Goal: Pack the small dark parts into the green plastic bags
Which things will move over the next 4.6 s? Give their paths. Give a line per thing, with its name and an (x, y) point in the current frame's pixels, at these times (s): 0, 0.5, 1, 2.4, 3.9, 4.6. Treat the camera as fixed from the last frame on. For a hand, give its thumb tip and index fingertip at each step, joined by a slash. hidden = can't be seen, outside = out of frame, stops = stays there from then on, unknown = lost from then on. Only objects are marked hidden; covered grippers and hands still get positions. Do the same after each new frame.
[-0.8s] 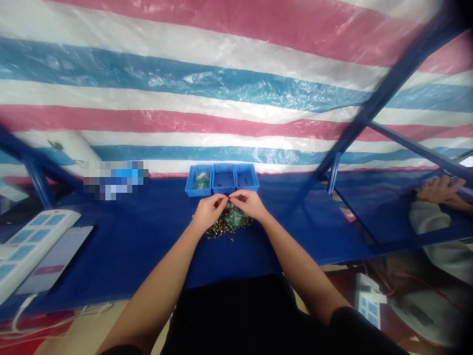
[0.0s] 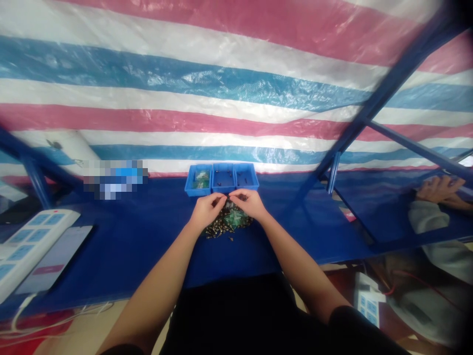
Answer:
right hand: (232, 198)/(230, 196) (232, 198)/(230, 195) (231, 199)/(229, 196) (231, 199)/(230, 197) (232, 199)/(231, 196) (246, 182)/(245, 178)

